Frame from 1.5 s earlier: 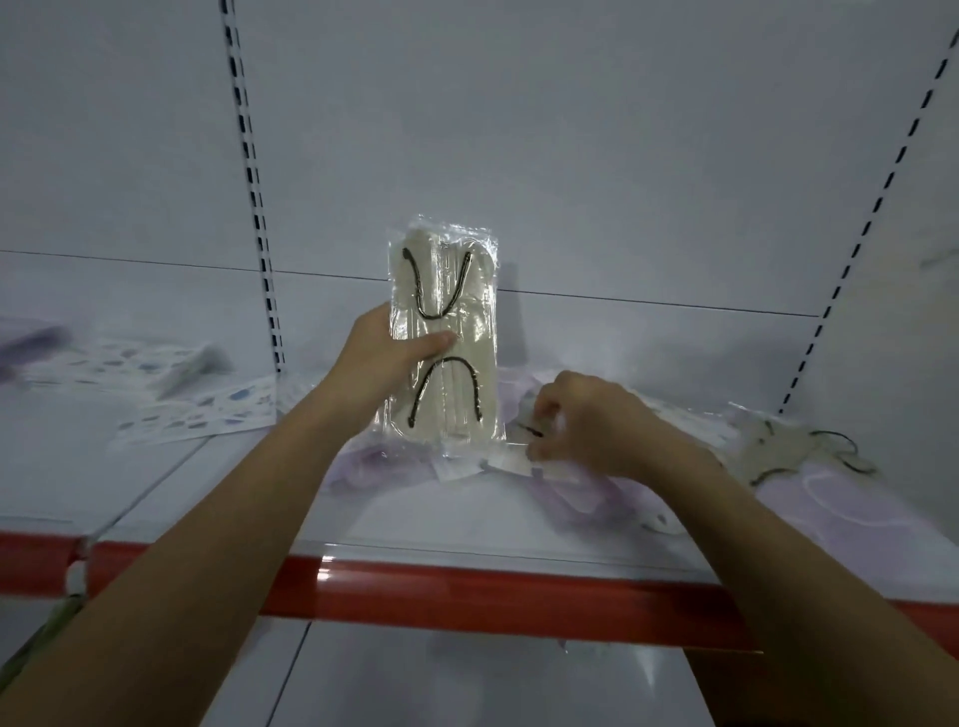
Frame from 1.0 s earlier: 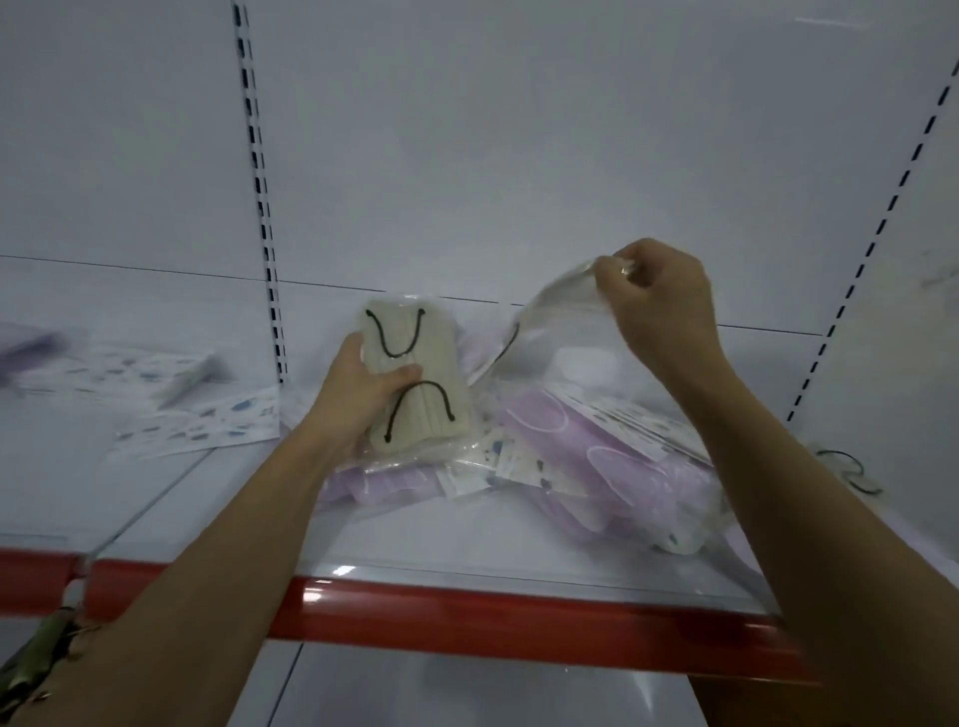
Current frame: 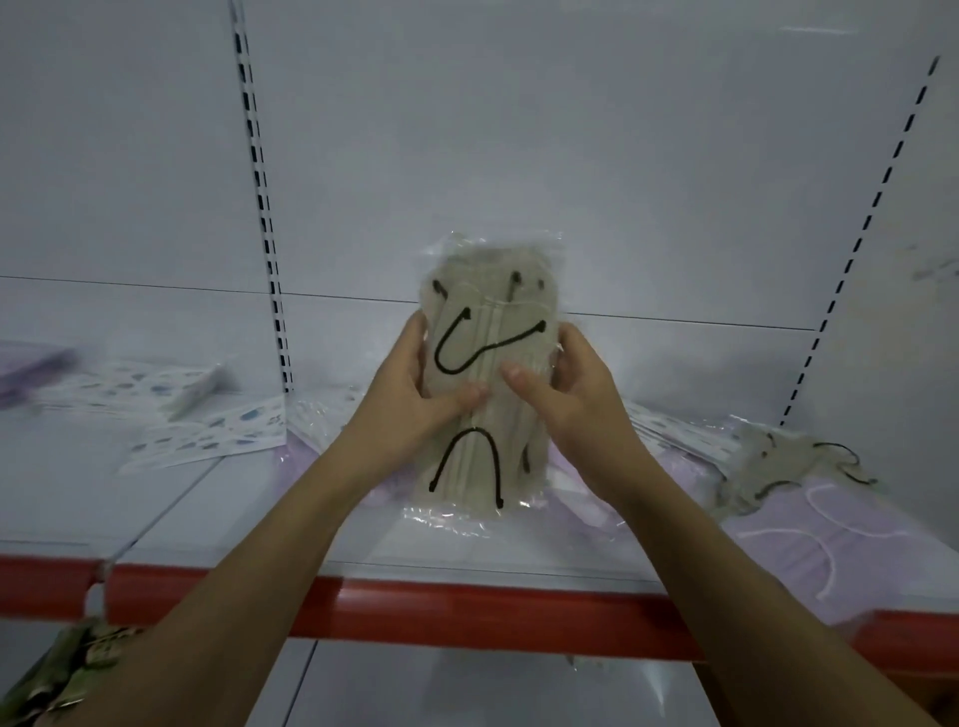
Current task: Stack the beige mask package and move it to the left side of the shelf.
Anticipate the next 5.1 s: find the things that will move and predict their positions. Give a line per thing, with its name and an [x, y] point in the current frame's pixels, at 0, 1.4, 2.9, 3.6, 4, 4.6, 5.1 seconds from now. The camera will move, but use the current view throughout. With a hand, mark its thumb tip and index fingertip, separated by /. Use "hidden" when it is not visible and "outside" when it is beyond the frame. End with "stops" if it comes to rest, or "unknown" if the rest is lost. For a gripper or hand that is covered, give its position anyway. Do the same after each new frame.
stack of beige mask packets: [485, 378] [708, 378] [678, 417] [651, 420] [639, 428] [636, 416] [649, 423]
beige mask packet: [787, 468] [932, 477] outside hidden hidden hidden hidden
bunch of beige mask packets: hidden hidden [829, 536] [854, 540] [825, 536] [904, 482] [933, 556]
left hand: [483, 388]/[458, 314] [731, 379]/[704, 350] [711, 406]/[671, 372] [661, 400]/[635, 377] [647, 409]/[628, 386] [642, 394]/[623, 370] [653, 401]/[634, 378]
right hand: [505, 367]/[518, 330] [818, 471]/[798, 447] [848, 374]/[873, 375] [798, 516]/[759, 494] [788, 539]/[724, 489] [830, 419]/[843, 430] [862, 546]/[778, 486]

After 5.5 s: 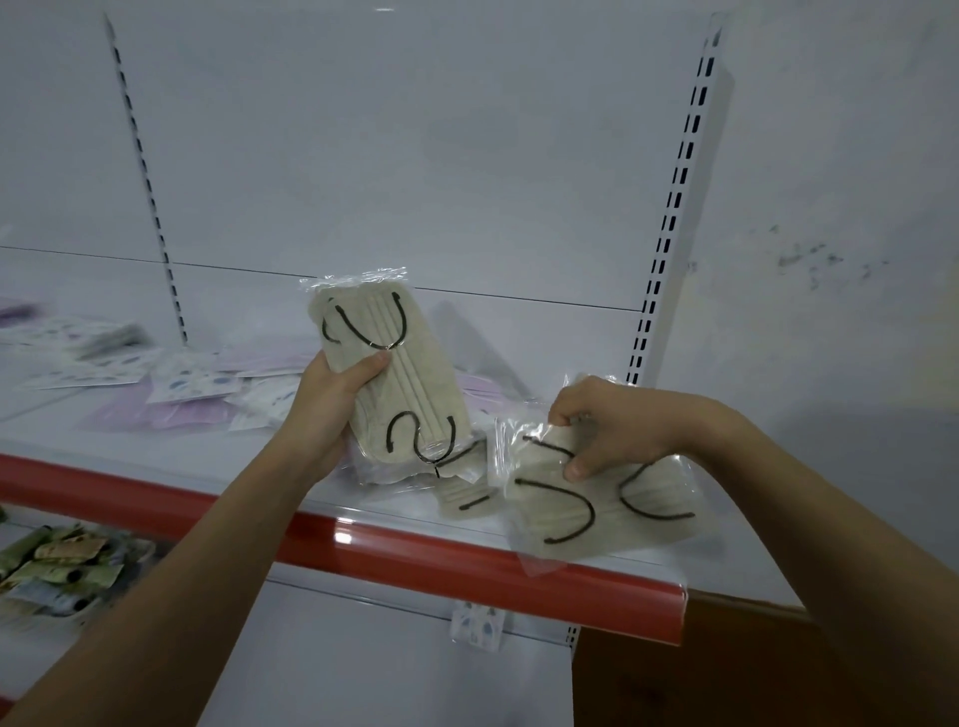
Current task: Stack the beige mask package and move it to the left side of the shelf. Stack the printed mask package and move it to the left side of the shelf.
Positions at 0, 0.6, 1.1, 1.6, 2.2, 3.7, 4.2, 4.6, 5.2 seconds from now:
stack of beige mask packets: [390, 375] [422, 378] [504, 386] [503, 379] [502, 395] outside outside outside outside
bunch of beige mask packets: [599, 492] [525, 346] hidden hidden hidden hidden hidden hidden hidden
left hand: [386, 353]/[384, 335] [447, 338]/[425, 331] [461, 328]/[510, 344] [515, 370]/[463, 303] [521, 389]/[513, 350] outside outside outside outside
right hand: [563, 479]/[565, 441] [538, 304]/[547, 290] [531, 360]/[541, 341] [533, 359]/[552, 319] [530, 350]/[502, 358] outside outside outside outside

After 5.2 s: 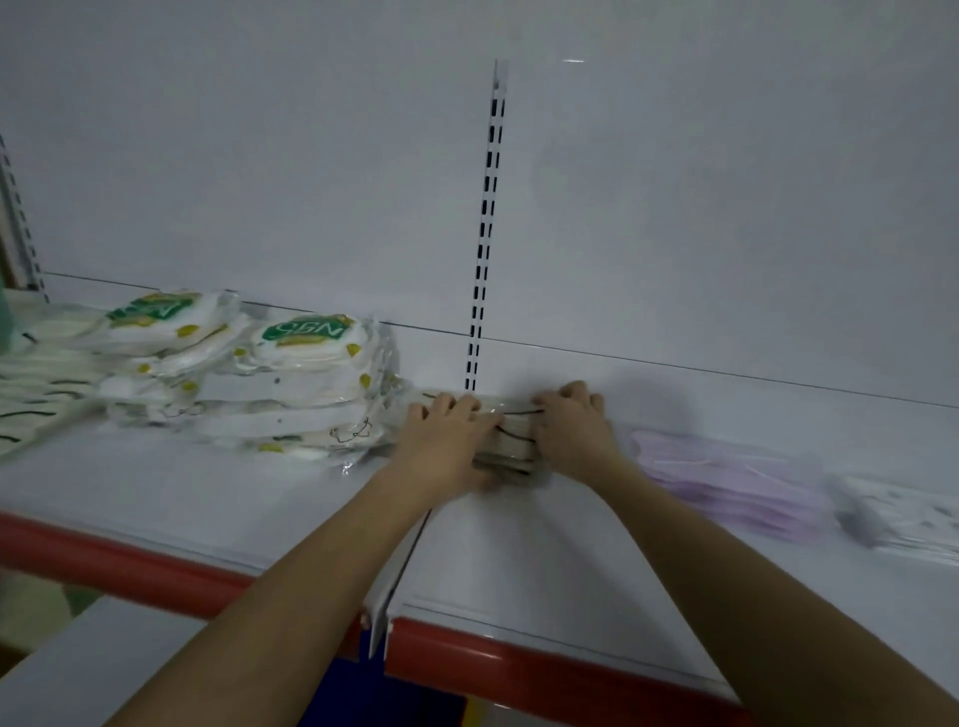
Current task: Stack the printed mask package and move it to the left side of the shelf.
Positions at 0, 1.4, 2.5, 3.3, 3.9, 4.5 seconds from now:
stack of beige mask packets: [498, 429] hidden hidden hidden hidden outside
left hand: [504, 471]/[502, 407] outside outside outside outside outside
right hand: [542, 423]/[536, 402] outside outside outside outside outside

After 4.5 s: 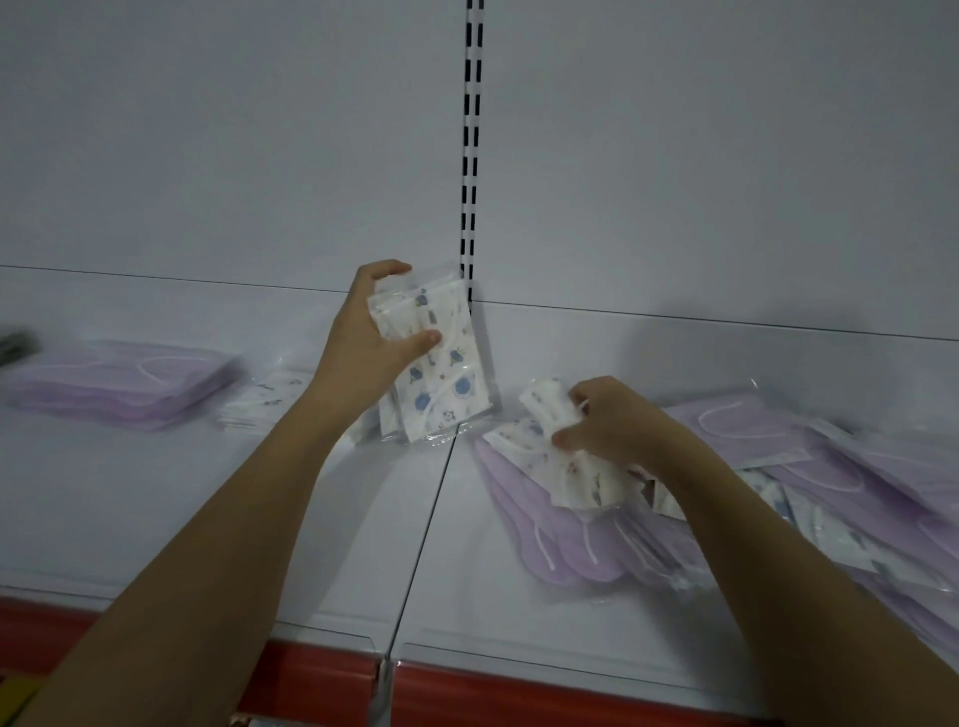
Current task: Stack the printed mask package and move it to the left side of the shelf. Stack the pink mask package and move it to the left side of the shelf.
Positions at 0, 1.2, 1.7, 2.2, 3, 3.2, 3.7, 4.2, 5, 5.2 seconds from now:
stack of printed mask packets: [432, 357] [443, 368] [439, 369] [484, 399] [439, 411] [409, 352] [377, 379] [318, 394] [286, 393] [286, 393]
printed mask packet: [517, 447] [565, 468] [557, 455] hidden hidden hidden hidden hidden hidden hidden
stack of pink mask packets: [557, 528] [557, 528] [557, 528] [557, 528] [557, 528] [557, 528] [557, 528] [557, 528] [557, 528] [567, 509]
left hand: [436, 334]/[409, 271] [446, 334]/[442, 314] [439, 330]/[433, 309] [510, 352]/[508, 349] [458, 430]/[457, 381] [421, 341]/[425, 324] [316, 367]/[290, 330] [236, 380]/[267, 369] [488, 451]/[470, 438] [504, 475]/[480, 456]
right hand: [557, 442]/[568, 427] [539, 458]/[562, 442] [533, 432]/[540, 423] [493, 376]/[536, 353] [456, 454]/[433, 417] [463, 401]/[464, 377] [440, 374]/[456, 354] [365, 387]/[374, 375] [565, 443]/[569, 451] [548, 514]/[570, 491]

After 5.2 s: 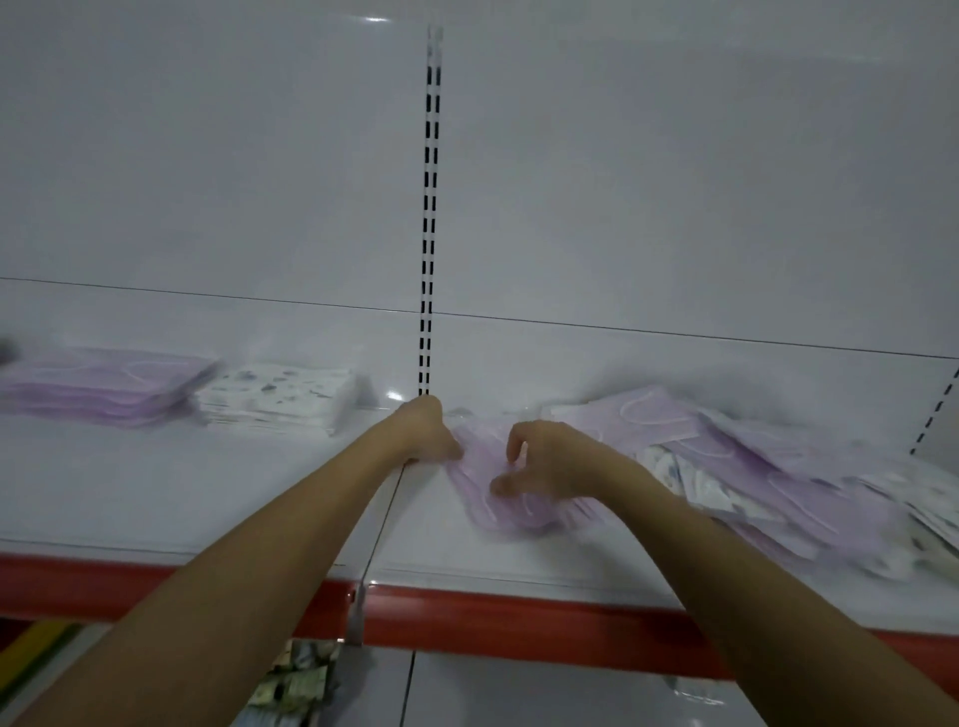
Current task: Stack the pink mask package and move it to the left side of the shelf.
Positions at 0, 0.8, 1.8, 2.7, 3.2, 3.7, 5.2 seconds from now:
stack of pink mask packets: [509, 480] [536, 477] [463, 390] [391, 420] [415, 389] [449, 361] [450, 430]
pink mask packet: hidden hidden [536, 489] [536, 397] hidden hidden hidden
left hand: [459, 457]/[439, 442] [462, 438]/[468, 435] [456, 349]/[452, 330] [386, 381]/[398, 359] [416, 369]/[345, 279] [417, 315]/[397, 278] [406, 403]/[409, 395]
right hand: [494, 483]/[513, 467] [490, 435]/[516, 444] [491, 405]/[469, 392] [522, 360]/[523, 372] [430, 366]/[457, 322] [456, 357]/[455, 319] [590, 450]/[578, 439]

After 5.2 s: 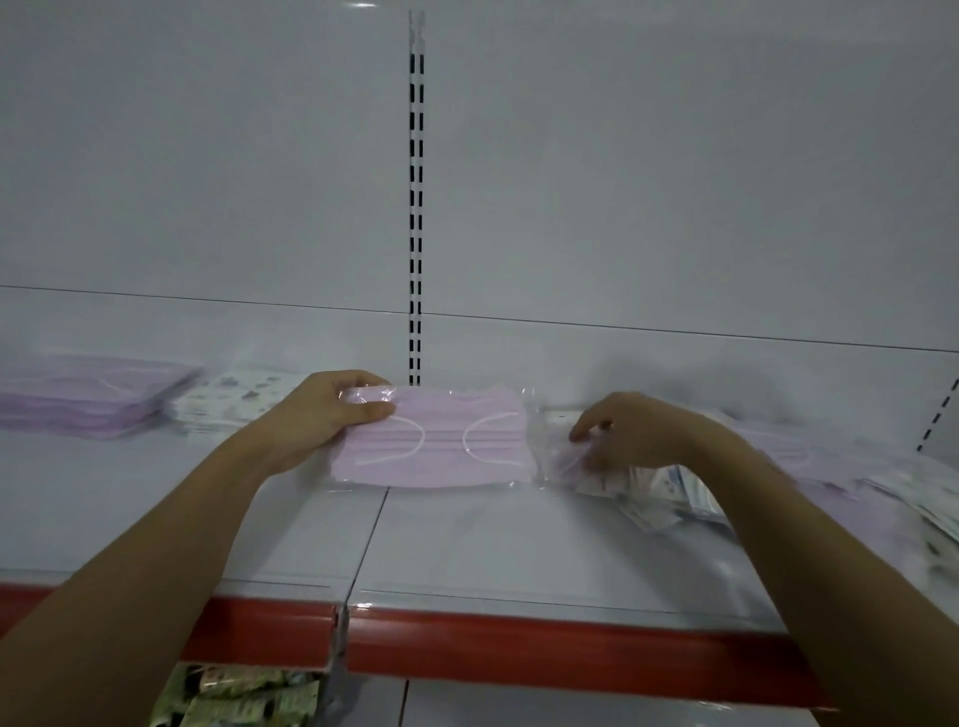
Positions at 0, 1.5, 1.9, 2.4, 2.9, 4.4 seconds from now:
stack of pink mask packets: [437, 438] [521, 415] [607, 384] [687, 369] [665, 356] [642, 383]
pink mask packet: hidden hidden hidden [879, 391] [700, 382] hidden
left hand: [394, 409]/[397, 400] [525, 420]/[515, 359] [611, 366]/[597, 335] [686, 353]/[678, 283] [724, 350]/[710, 343] [650, 376]/[662, 356]
right hand: [587, 454]/[576, 442] [511, 454]/[513, 422] [689, 389]/[684, 392] [877, 341]/[889, 368] [709, 330]/[682, 333] [803, 345]/[800, 353]

